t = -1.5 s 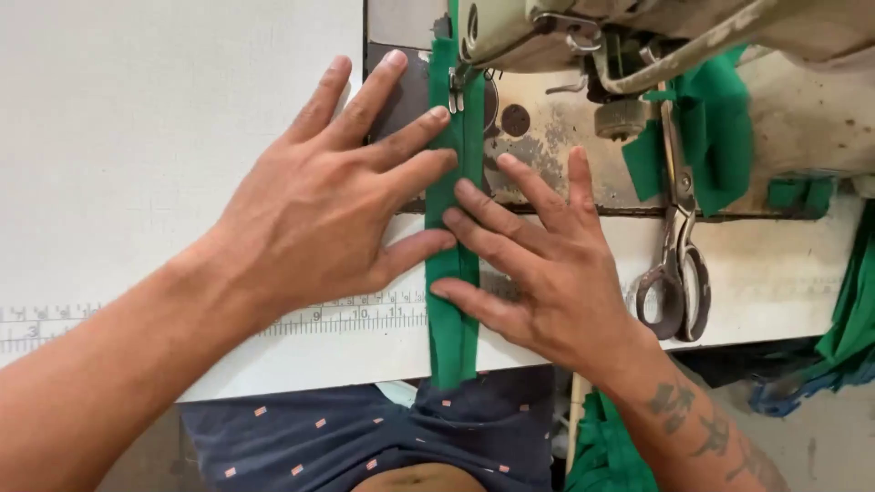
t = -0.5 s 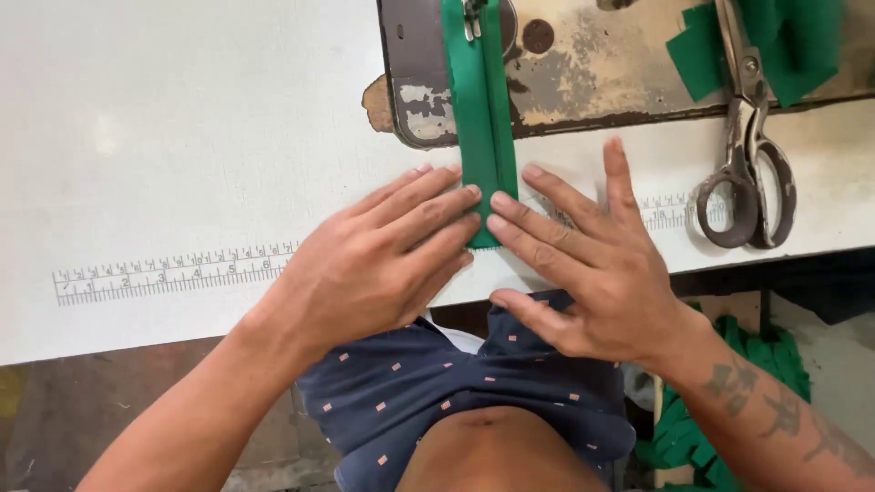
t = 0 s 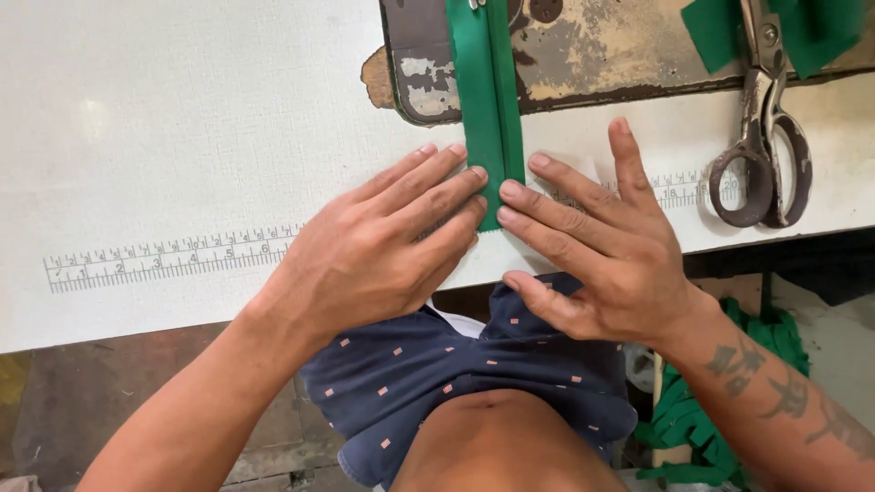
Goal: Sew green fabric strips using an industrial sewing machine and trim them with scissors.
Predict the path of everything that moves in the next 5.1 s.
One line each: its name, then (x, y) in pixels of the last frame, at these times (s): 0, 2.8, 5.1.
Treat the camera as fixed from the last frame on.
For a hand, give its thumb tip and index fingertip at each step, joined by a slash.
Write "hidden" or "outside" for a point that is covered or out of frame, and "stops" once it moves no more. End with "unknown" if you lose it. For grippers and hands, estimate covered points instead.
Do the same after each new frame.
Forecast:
green zipper with fabric edging: (485, 89) (408, 75) outside
left hand: (474, 232)/(480, 203) (409, 89)/outside (273, 20)/outside
right hand: (502, 272)/(499, 215) (458, 247)/(475, 152) (756, 277)/(799, 227)

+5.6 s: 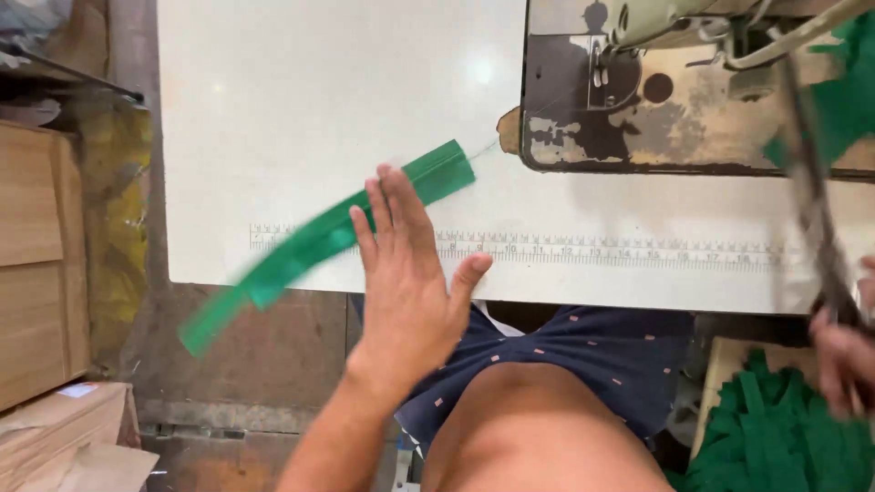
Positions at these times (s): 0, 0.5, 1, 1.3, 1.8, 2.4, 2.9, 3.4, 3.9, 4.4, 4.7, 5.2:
green zipper with fabric edging: (325, 239) (386, 256) (535, 217) (547, 210) (592, 192) (592, 192) (592, 192) (592, 192) (592, 192) (549, 188) (553, 211) (544, 201)
large metal scissors: (820, 232) (588, 344) (740, 225) (765, 191) stops
green fabric strip: (827, 123) (827, 123) (827, 123) (854, 128) (715, 386) (662, 313) (693, 269) (692, 325) (646, 400) (578, 300) (560, 290) (576, 217)
left hand: (489, 259)/(404, 178) (526, 289)/(436, 221) (545, 344)/(564, 304) (520, 257)/(470, 151) (721, 329)/(730, 273) (650, 294)/(642, 294) (683, 299)/(715, 269) (725, 314)/(726, 292) (629, 401)/(620, 396) (550, 185)/(551, 189) (559, 212)/(553, 213) (569, 122)/(554, 122)
right hand: (825, 322)/(832, 263) (645, 442)/(611, 350) (735, 331)/(735, 272) (836, 172)/(842, 164) outside/(670, 464) (684, 281)/(706, 256) (677, 289)/(734, 238) (713, 287)/(689, 265) (624, 404)/(616, 383) (570, 294)/(578, 256) (575, 306)/(556, 292) (601, 248)/(574, 223)

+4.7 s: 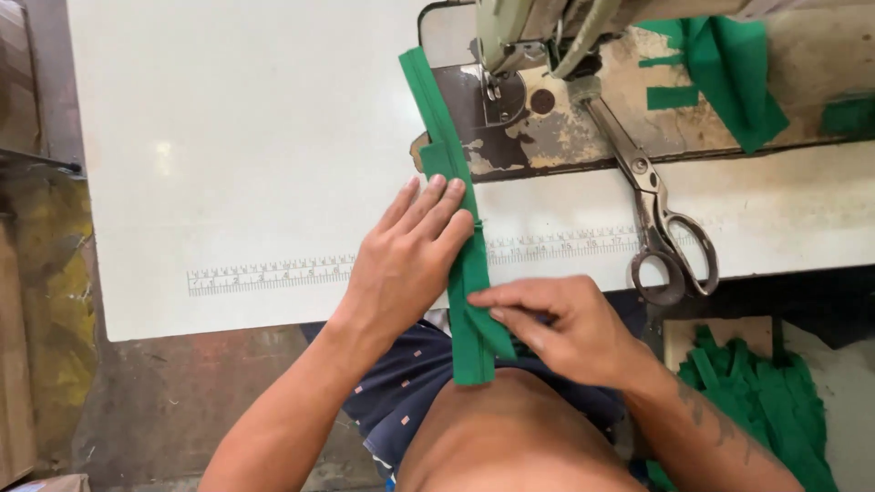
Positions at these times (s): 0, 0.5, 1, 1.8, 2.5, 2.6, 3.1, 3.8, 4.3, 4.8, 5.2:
green zipper with fabric edging: (458, 219) (449, 211) (448, 197) (451, 196) (457, 190) (460, 188) (490, 176) (490, 173) (488, 174) (489, 156) (489, 155)
green fabric strip: (479, 290) (483, 221) (480, 224) (481, 219) (486, 231) (493, 226) (522, 219) (521, 204) stops
left hand: (468, 219)/(464, 221) (466, 140)/(454, 141) (464, 139)/(458, 140) (465, 136)/(461, 139) (483, 205)/(460, 143) (489, 207)/(465, 147) (520, 198)/(497, 139) (504, 204)/(494, 143) (505, 200)/(499, 159) (498, 167)/(492, 124) (498, 161)/(492, 121)
right hand: (493, 302)/(473, 291) (505, 246)/(479, 226) (505, 235)/(477, 225) (503, 238)/(477, 225) (546, 258)/(511, 228) (590, 226)/(590, 173) (520, 199)/(517, 150) (506, 212)/(506, 149) (510, 217)/(505, 149) (511, 182)/(502, 111) (513, 179)/(504, 111)

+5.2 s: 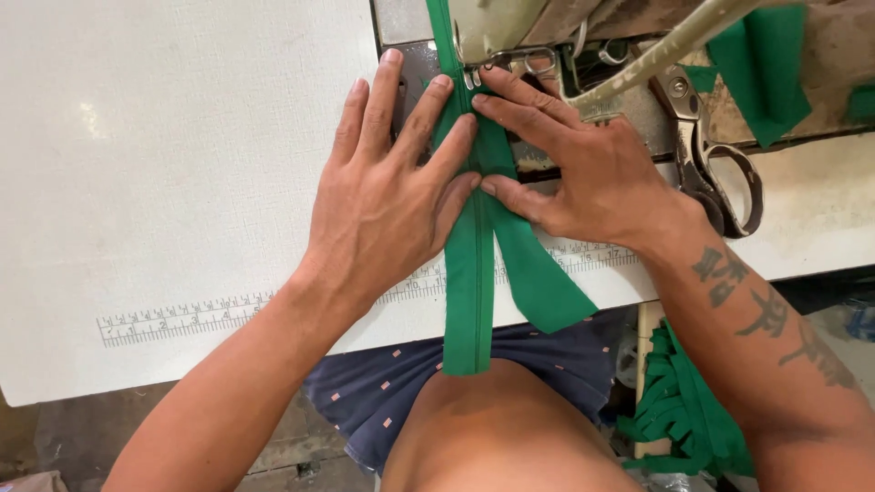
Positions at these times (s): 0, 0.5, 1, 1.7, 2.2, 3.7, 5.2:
green zipper with fabric edging: (466, 167) (466, 165) (461, 165) (459, 153) (457, 158) (454, 161) (445, 169)
green fabric strip: (511, 225) (511, 225) (505, 220) (500, 211) (499, 214) (513, 205) (514, 219)
left hand: (477, 172)/(469, 122) (475, 172)/(466, 120) (466, 166)/(467, 126) (463, 165)/(462, 112) (463, 168)/(463, 114) (490, 187)/(470, 112) (478, 185)/(462, 105)
right hand: (494, 186)/(483, 105) (489, 183)/(478, 101) (480, 173)/(471, 92) (480, 175)/(472, 91) (478, 174)/(470, 90) (852, 91)/outside outside

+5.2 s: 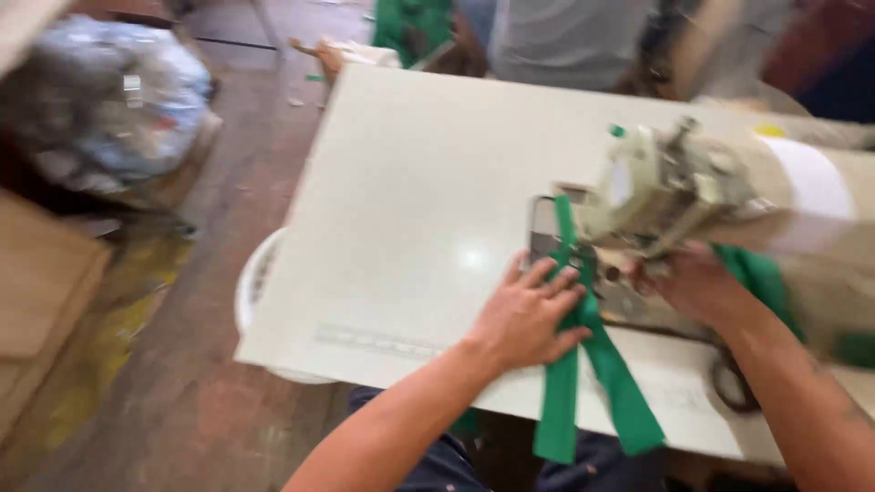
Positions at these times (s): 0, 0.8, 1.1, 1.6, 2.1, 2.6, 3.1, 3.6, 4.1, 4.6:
green zipper with fabric edging: (565, 321) (579, 307) (579, 294) (575, 295) (575, 297) (573, 294) (575, 298) (580, 295) (586, 288) (580, 269)
green fabric strip: (608, 366) (610, 339) (607, 323) (588, 336) (589, 333) (592, 327) (594, 329) (601, 321) (606, 312) (602, 290)
left hand: (588, 335)/(582, 288) (580, 384)/(581, 341) (585, 367)/(586, 331) (591, 371)/(589, 326) (584, 375)/(589, 323) (584, 377)/(587, 326) (578, 357)/(574, 319) (584, 366)/(588, 314) (587, 357)/(590, 307) (575, 322)/(588, 302)
right hand: (659, 245)/(639, 248) (635, 397)/(652, 405) (607, 414)/(633, 402) (582, 442)/(614, 422) (585, 438)/(613, 422) (627, 373)/(645, 362) (573, 380)/(593, 307) (574, 380)/(592, 323) (588, 364)/(590, 320) (585, 342)/(586, 306)

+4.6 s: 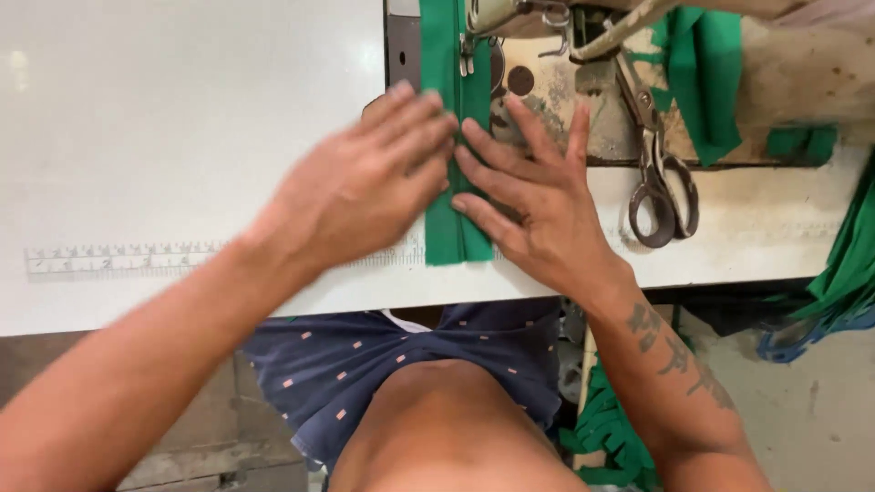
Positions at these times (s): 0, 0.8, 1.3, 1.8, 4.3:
green zipper with fabric edging: (440, 89) (442, 103) (449, 90) (440, 67) outside
green fabric strip: (474, 120) (470, 120) (479, 103) (474, 87) outside
left hand: (438, 177)/(456, 143) (445, 212)/(458, 183) (435, 231)/(460, 205) (433, 187)/(453, 168) outside
right hand: (455, 200)/(452, 150) (458, 243)/(458, 212) (468, 256)/(463, 226) (464, 225)/(459, 186) (660, 208)/(695, 168)

